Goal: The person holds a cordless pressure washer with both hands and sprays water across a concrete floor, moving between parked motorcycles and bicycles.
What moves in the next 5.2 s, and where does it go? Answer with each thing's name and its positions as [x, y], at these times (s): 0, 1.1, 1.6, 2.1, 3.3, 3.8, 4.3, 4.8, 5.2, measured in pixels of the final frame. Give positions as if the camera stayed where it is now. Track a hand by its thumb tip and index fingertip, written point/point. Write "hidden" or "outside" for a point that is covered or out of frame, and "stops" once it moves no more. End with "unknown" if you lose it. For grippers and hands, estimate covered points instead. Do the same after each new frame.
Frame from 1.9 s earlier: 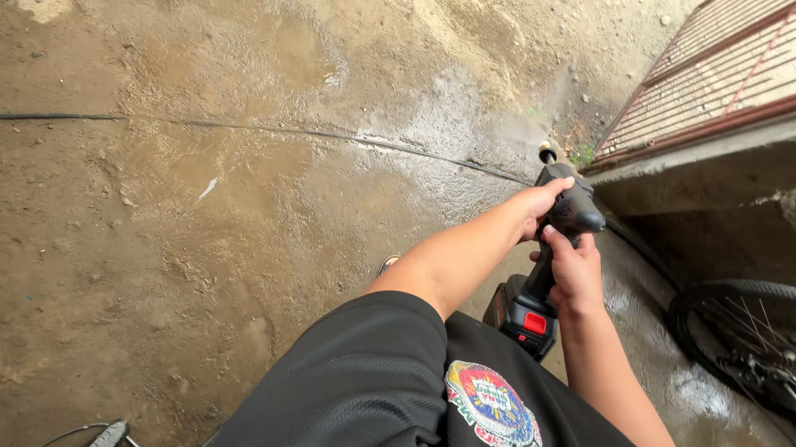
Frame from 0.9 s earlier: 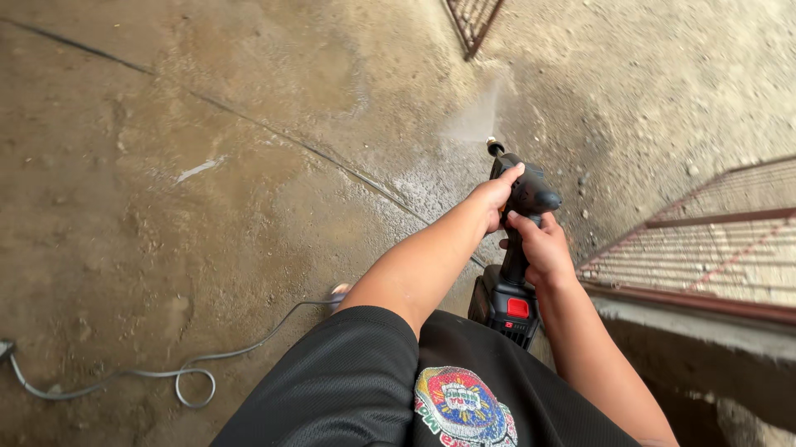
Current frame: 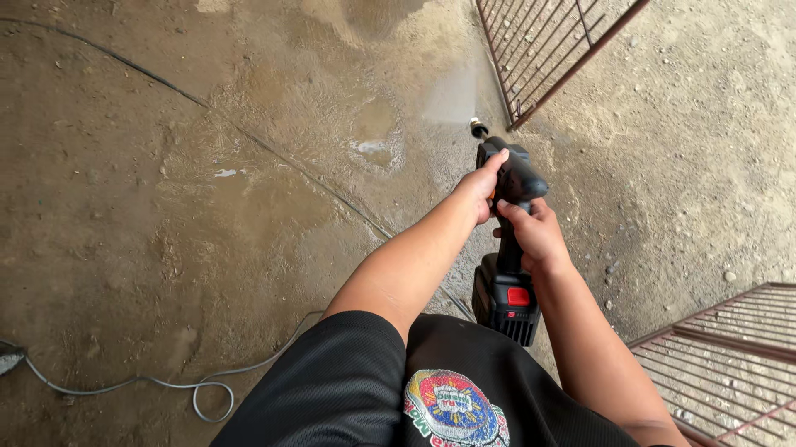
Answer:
black cordless pressure washer: [515, 199] [494, 148] [533, 235] [571, 353] outside outside outside outside outside
left hand: [505, 150]/[520, 171] [484, 99]/[498, 120] [527, 186]/[542, 210] [570, 295]/[585, 318] [581, 431]/outside outside outside outside [743, 402]/[741, 421]
right hand: [501, 203]/[505, 198] [479, 150]/[484, 142] [519, 242]/[522, 235] [560, 367]/[562, 353] outside outside outside outside outside

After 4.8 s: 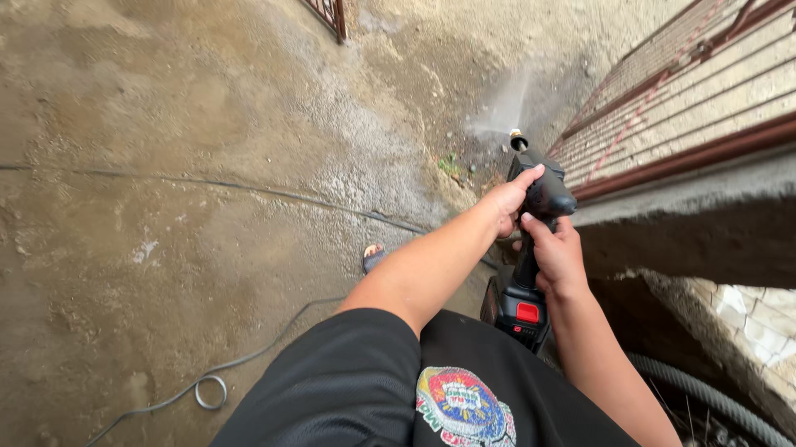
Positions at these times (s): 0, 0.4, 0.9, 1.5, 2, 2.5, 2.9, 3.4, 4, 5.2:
black cordless pressure washer: [540, 211] [476, 129] [440, 86] [461, 24] outside outside outside outside [501, 41] [533, 159]
left hand: [541, 166]/[552, 190] [469, 82]/[487, 105] [424, 42]/[448, 62] outside/[456, 8] outside outside outside outside [480, 9]/[500, 25] [527, 122]/[543, 143]
right hand: [525, 218]/[528, 207] [458, 136]/[465, 123] [422, 93]/[427, 84] [447, 37]/[450, 28] [461, 13]/outside [465, 8]/outside [465, 10]/outside [461, 17]/outside [482, 57]/[490, 44] [512, 169]/[523, 159]

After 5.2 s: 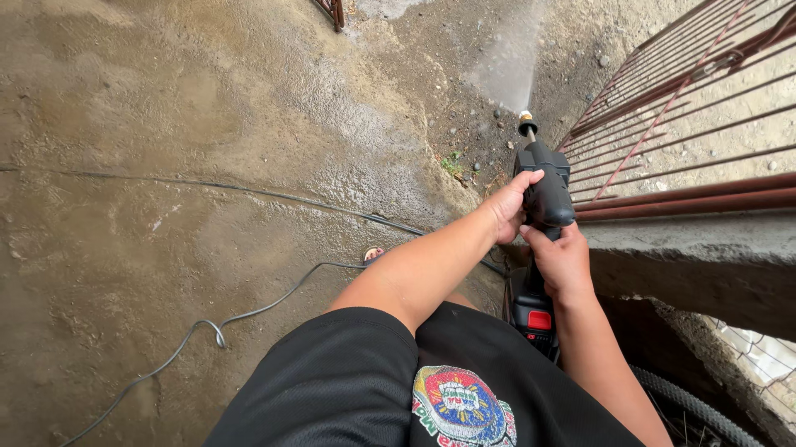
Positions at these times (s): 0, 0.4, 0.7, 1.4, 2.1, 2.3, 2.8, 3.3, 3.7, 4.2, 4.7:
black cordless pressure washer: [546, 214] [607, 250] [630, 257] [612, 242] [511, 191] [500, 179] [475, 138] [489, 23] outside outside outside
left hand: [540, 172]/[557, 191] [602, 206]/[617, 225] [627, 212]/[640, 233] [603, 200]/[617, 219] [490, 152]/[509, 159] [478, 139]/[498, 149] [456, 98]/[476, 108] outside outside outside outside
right hand: [524, 228]/[535, 215] [583, 263]/[596, 250] [606, 270]/[620, 253] [591, 257]/[601, 243] [495, 216]/[502, 200] [481, 204]/[488, 190] [455, 161]/[463, 146] [472, 48]/[477, 36] outside outside outside

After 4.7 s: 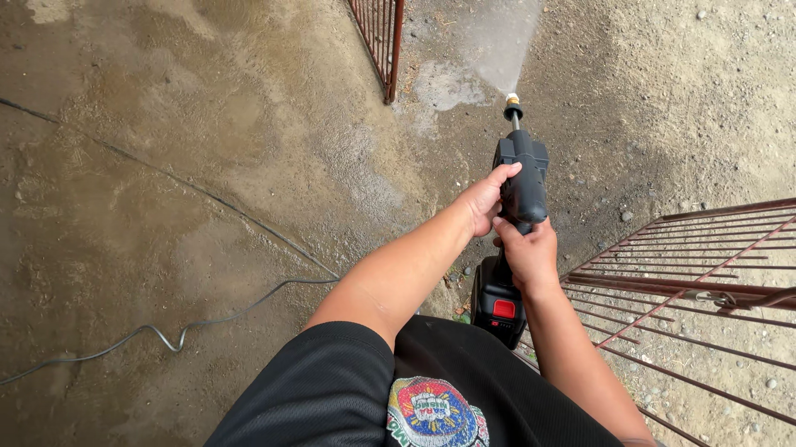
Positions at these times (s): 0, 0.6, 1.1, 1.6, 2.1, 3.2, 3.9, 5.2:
black cordless pressure washer: [522, 206] [528, 248] [497, 320] [441, 400] outside outside outside outside
left hand: [516, 165]/[533, 182] [529, 206]/[542, 227] [509, 276]/[522, 300] [461, 356]/[471, 383] [470, 404]/[480, 427] outside outside outside
right hand: [496, 220]/[511, 207] [497, 259]/[513, 248] [461, 325]/[480, 318] [402, 402]/[423, 398] outside outside outside outside

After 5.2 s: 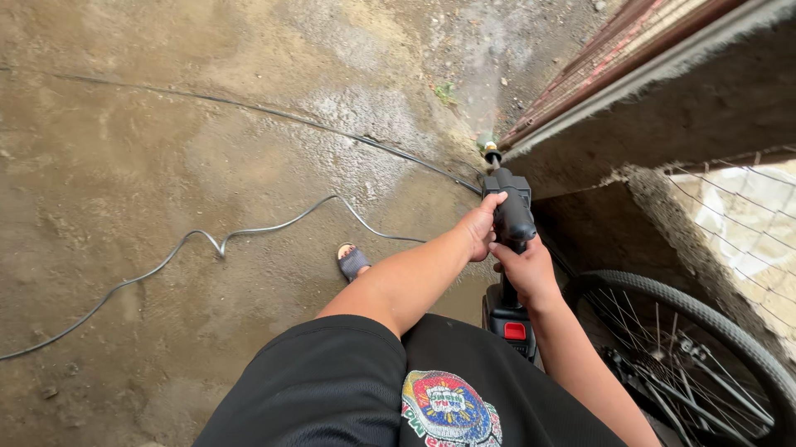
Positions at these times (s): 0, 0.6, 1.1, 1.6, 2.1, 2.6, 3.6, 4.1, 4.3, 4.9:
black cordless pressure washer: [512, 232] [503, 268] [483, 317] [457, 365] [431, 373] [453, 383] [391, 342] [352, 310] [372, 327] [453, 365]
left hand: [505, 193]/[519, 209] [484, 233]/[497, 242] [473, 276]/[485, 292] [453, 324]/[471, 340] [428, 330]/[446, 346] [455, 344]/[469, 362] [380, 300]/[406, 313] [337, 261]/[365, 271] [362, 279]/[389, 290] [446, 320]/[467, 331]
right hand: [491, 247]/[502, 232] [489, 291]/[495, 274] [463, 342]/[474, 322] [427, 390]/[444, 374] [400, 399]/[414, 382] [422, 405]/[437, 394] [369, 376]/[378, 355] [323, 338]/[334, 316] [343, 353]/[354, 332] [424, 391]/[440, 371]

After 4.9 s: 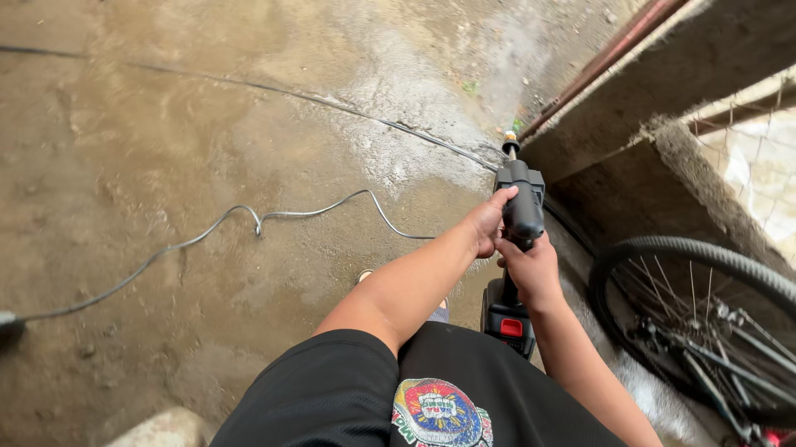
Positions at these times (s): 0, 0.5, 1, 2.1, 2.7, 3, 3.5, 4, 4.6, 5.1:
black cordless pressure washer: [521, 226] [498, 216] [418, 146] [346, 54] outside outside outside outside outside outside
left hand: [514, 188]/[529, 208] [478, 179]/[499, 190] [398, 112]/[423, 126] [323, 23]/[349, 37] outside outside outside outside outside outside
right hand: [498, 240]/[511, 226] [480, 239]/[486, 223] [399, 167]/[402, 153] [332, 73]/[334, 67] outside outside outside outside outside outside

